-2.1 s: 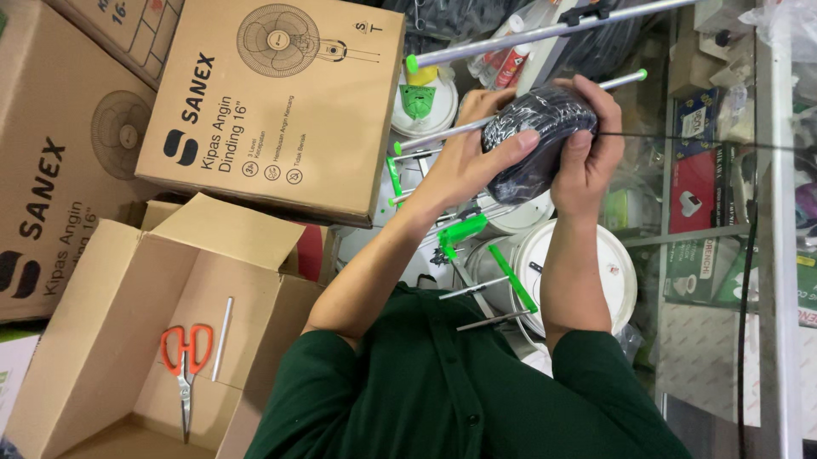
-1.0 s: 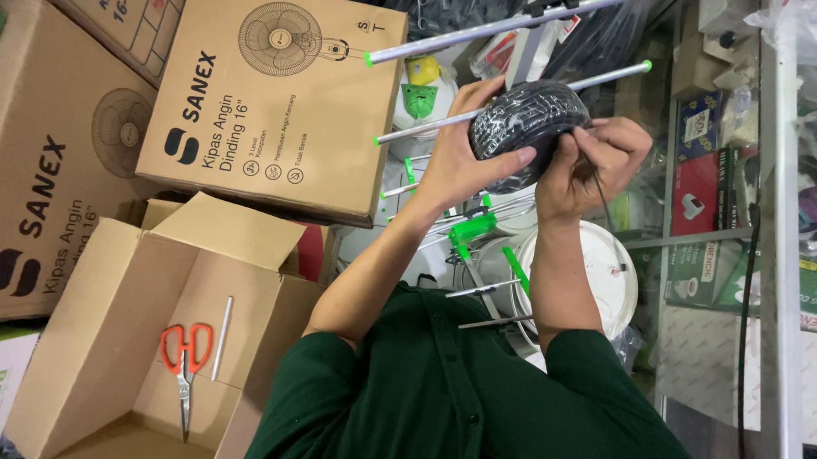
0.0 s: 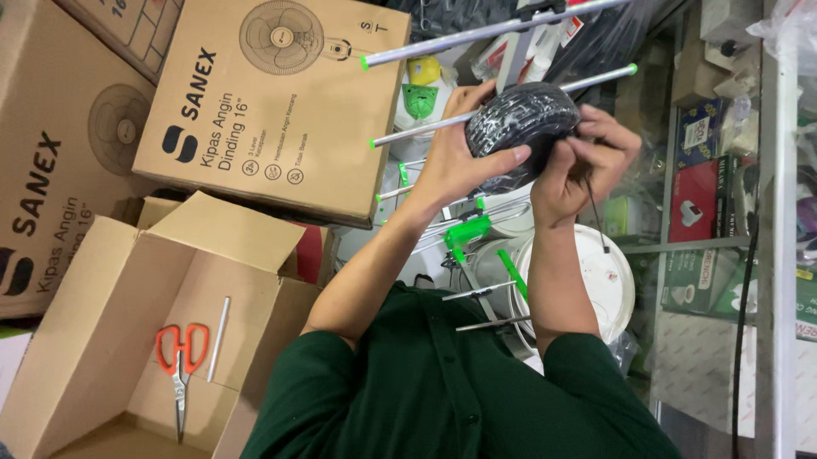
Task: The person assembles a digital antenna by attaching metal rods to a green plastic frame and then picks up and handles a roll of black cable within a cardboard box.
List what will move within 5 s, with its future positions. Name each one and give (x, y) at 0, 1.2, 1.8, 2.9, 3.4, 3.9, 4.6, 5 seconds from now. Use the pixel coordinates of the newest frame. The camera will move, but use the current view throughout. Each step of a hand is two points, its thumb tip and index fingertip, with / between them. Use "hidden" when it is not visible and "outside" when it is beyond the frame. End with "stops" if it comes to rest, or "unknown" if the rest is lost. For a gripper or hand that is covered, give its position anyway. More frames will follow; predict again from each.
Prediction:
plastic-wrapped roll of black cable: (521, 131) (518, 136) (521, 135) (503, 123) stops
metal rod antenna with green plastic parts: (481, 189) (479, 195) (479, 194) (465, 183) stops
thin black cable tie: (591, 194) (575, 150) (571, 151) (469, 196) (465, 189) (461, 197) (453, 193) (451, 193)
left hand: (520, 156)/(494, 80) (522, 161)/(500, 95) (522, 157)/(502, 95) (502, 131)/(479, 87) (494, 128)/(464, 81) (490, 126)/(463, 81) (491, 131)/(469, 83) (495, 133)/(472, 85)
right hand: (556, 143)/(575, 138) (556, 155)/(579, 147) (558, 146)/(574, 145) (462, 199)/(467, 186) (461, 192)/(464, 190) (467, 207)/(472, 207) (536, 136)/(571, 98) (540, 136)/(532, 86)

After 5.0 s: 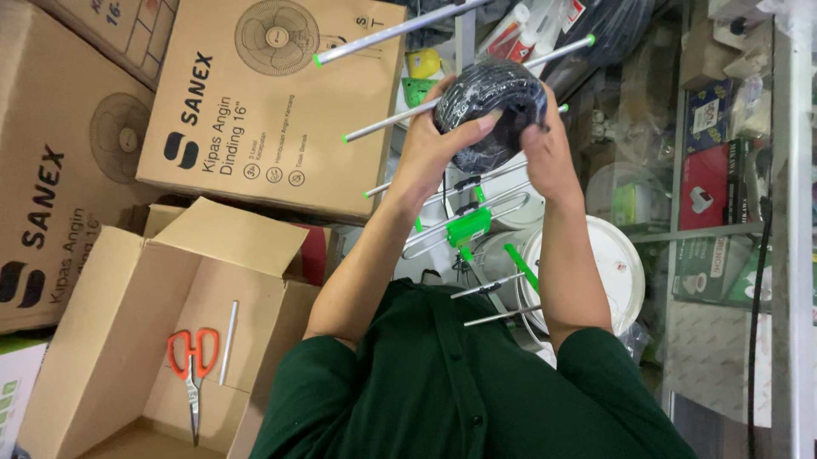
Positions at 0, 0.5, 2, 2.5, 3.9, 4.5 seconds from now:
plastic-wrapped roll of black cable: (490, 112) (491, 117) (490, 123) (498, 133) (494, 151) (422, 93)
metal rod antenna with green plastic parts: (462, 176) (461, 178) (465, 182) (474, 185) (486, 197) (445, 144)
thin black cable tie: (444, 189) (439, 189) (452, 70) (524, 116) (522, 117) (417, 42)
left hand: (486, 125)/(462, 77) (488, 134)/(463, 79) (400, 125)/(412, 110) (507, 120)/(515, 110) (521, 121)/(520, 111) (424, 41)/(420, 31)
right hand: (531, 126)/(522, 75) (532, 115)/(507, 75) (525, 116)/(507, 81) (518, 120)/(504, 86) (500, 154)/(488, 125) (420, 85)/(408, 64)

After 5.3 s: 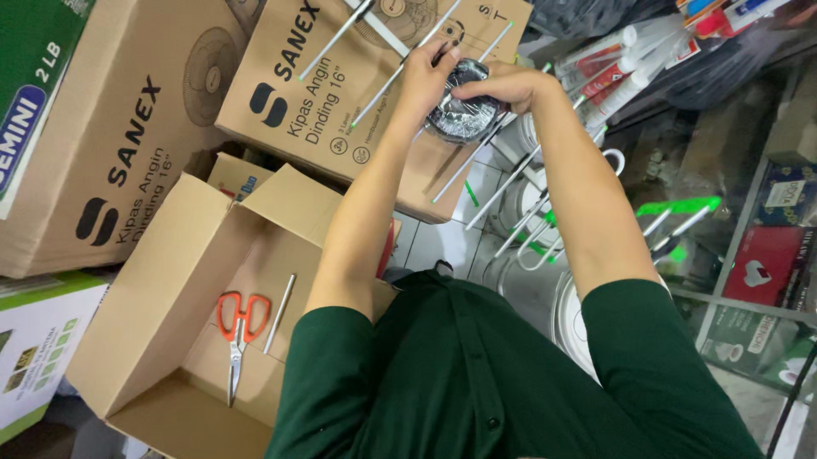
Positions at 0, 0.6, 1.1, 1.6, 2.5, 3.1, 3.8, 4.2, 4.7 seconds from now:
plastic-wrapped roll of black cable: (465, 102) (438, 98) (437, 102) (436, 99) (439, 89) (438, 96) (434, 94) stops
metal rod antenna with green plastic parts: (504, 150) (487, 138) (484, 138) (475, 131) stops
thin black cable tie: (446, 52) (415, 51) (412, 57) (425, 54) (431, 48) (434, 57) stops
left hand: (457, 53)/(454, 52) (426, 50)/(424, 46) (423, 54)/(428, 58) (434, 59)/(432, 62) (421, 60)/(421, 35) (419, 69)/(423, 45) (425, 62)/(423, 60) stops
right hand: (457, 94)/(450, 88) (431, 91)/(431, 85) (430, 98)/(459, 66) (434, 72)/(439, 51) (441, 56)/(447, 49) (443, 60)/(450, 46) (437, 61)/(444, 59) (442, 60)/(441, 53) (441, 60)/(440, 44)

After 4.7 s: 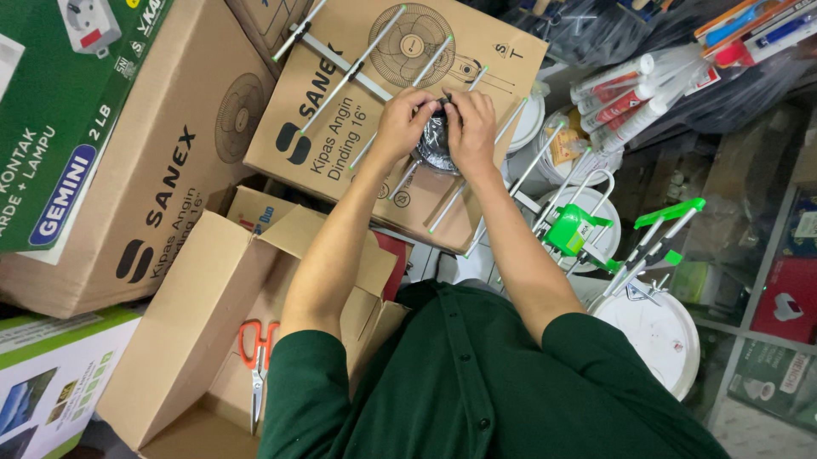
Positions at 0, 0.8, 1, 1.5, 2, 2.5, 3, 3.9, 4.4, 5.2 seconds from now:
right hand: (448, 106)/(447, 92) (446, 106)/(442, 95) (447, 106)/(443, 96) (445, 108)/(442, 98) (443, 113)/(450, 102) (440, 109)/(444, 110) (448, 108)/(450, 117) (441, 106)/(443, 103) stops

